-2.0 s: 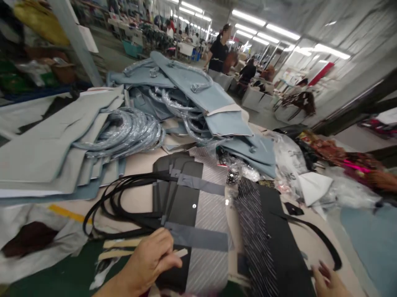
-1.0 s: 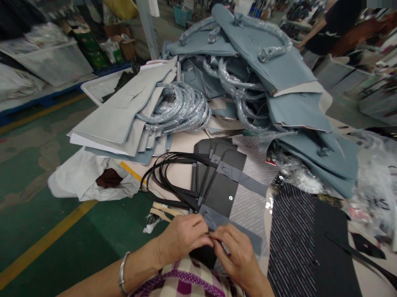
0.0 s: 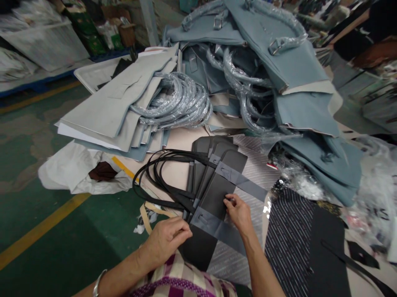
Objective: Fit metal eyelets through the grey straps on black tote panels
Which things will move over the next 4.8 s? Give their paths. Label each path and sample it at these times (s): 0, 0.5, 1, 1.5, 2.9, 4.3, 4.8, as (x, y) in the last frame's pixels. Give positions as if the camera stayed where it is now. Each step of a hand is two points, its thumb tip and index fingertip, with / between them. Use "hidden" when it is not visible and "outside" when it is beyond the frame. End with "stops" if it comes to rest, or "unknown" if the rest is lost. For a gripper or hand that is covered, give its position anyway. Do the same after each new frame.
black tote panel with grey straps: (227, 213) (224, 215) (264, 248) hidden (308, 276) stops
black tote panel with grey straps: hidden hidden (237, 222) (237, 222) (235, 239) (228, 229) (228, 229)
beige tape strip: hidden hidden (188, 248) (207, 252) hidden hidden hidden
left hand: (189, 232)/(187, 238) (179, 239)/(176, 247) (189, 251)/(179, 251) (209, 259)/(193, 253) (204, 238)/(195, 237) (211, 230)/(205, 229) (211, 230)/(206, 229)
right hand: (226, 199)/(226, 198) (196, 210)/(199, 204) (297, 262)/(288, 242) unknown

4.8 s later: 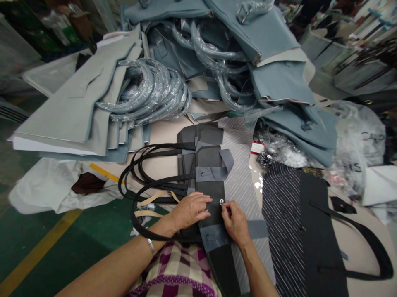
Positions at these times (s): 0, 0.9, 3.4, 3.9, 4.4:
right hand: (224, 206)/(223, 208) (221, 199)/(223, 202) (198, 255)/(192, 249) (227, 189)/(223, 190) (215, 173)/(213, 174)

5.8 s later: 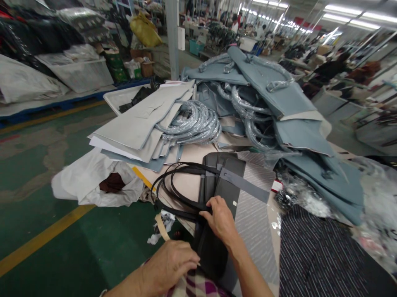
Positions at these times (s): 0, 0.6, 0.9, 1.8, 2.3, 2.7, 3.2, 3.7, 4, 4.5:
black tote panel with grey straps: (236, 216) (246, 235) (246, 240) (292, 281) (309, 269) (326, 257) stops
beige tape strip: (197, 264) (218, 258) (229, 257) (202, 231) (208, 244) (214, 257) (212, 264) hidden hidden hidden
left hand: (197, 264)/(196, 268) (212, 255)/(215, 260) (228, 258)/(231, 261) (202, 232)/(200, 236) unknown
right hand: (204, 212)/(207, 208) (253, 221)/(248, 218) (244, 224)/(239, 222) (324, 244)/(303, 232) unknown

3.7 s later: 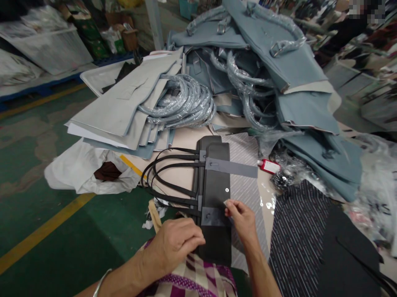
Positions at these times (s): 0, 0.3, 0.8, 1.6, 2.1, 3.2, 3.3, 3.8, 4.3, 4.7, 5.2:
black tote panel with grey straps: (230, 200) (230, 200) (230, 200) (314, 267) (318, 230) (318, 230) (318, 230) (318, 230) (318, 230) hidden hidden
black tote panel with grey straps: hidden hidden hidden (225, 192) (225, 192) (225, 192) (225, 192) (225, 192) (222, 195) (317, 256) (323, 238)
beige tape strip: hidden hidden hidden (195, 250) (210, 266) (193, 222) (189, 221) (183, 228) (179, 241) (199, 251) (214, 265)
left hand: (201, 237)/(199, 243) (184, 225)/(186, 232) (176, 235)/(181, 234) (193, 254)/(187, 254) (215, 284)/(195, 265) (192, 223)/(192, 229) (187, 221)/(190, 226) (179, 227)/(184, 226) (178, 239)/(177, 245) (197, 252)/(189, 255) (217, 281)/(199, 263)
right hand: (228, 203)/(225, 205) (228, 188)/(228, 192) (224, 193)/(228, 192) outside (311, 295)/(312, 283) (224, 184)/(223, 187) (223, 179)/(222, 183) (221, 177)/(228, 175) (192, 204)/(189, 200) outside/(382, 279) outside

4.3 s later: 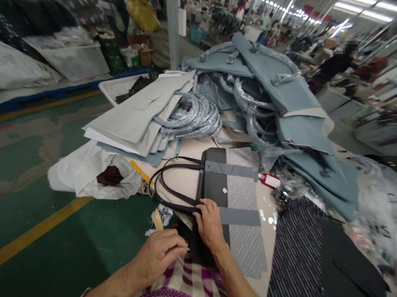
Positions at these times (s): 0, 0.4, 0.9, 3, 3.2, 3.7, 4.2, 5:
black tote panel with grey straps: (227, 206) (321, 268) (325, 249) (325, 249) (325, 249) hidden hidden hidden
black tote panel with grey straps: hidden (245, 220) (245, 220) (227, 205) (228, 206) (329, 281) outside outside
beige tape strip: (187, 248) (207, 260) (223, 274) (187, 240) (187, 246) (209, 258) (222, 270) hidden
left hand: (186, 247)/(185, 253) (206, 260)/(197, 264) (226, 291)/(208, 272) (185, 242)/(190, 243) (184, 245)/(187, 250) (207, 257)/(200, 263) (228, 284)/(210, 269) (204, 245)/(200, 255)
right hand: (198, 213)/(195, 209) outside/(384, 296) outside (206, 199)/(208, 195) (193, 203)/(191, 201) outside outside (216, 224)/(214, 228)

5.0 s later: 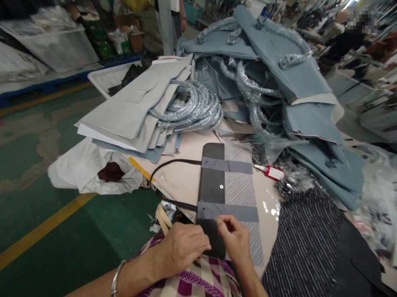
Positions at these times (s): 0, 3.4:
black tote panel with grey straps: (226, 196) (208, 204)
left hand: (208, 244)/(205, 252) (162, 200)/(147, 202)
right hand: (219, 220)/(217, 224) (180, 207)/(183, 200)

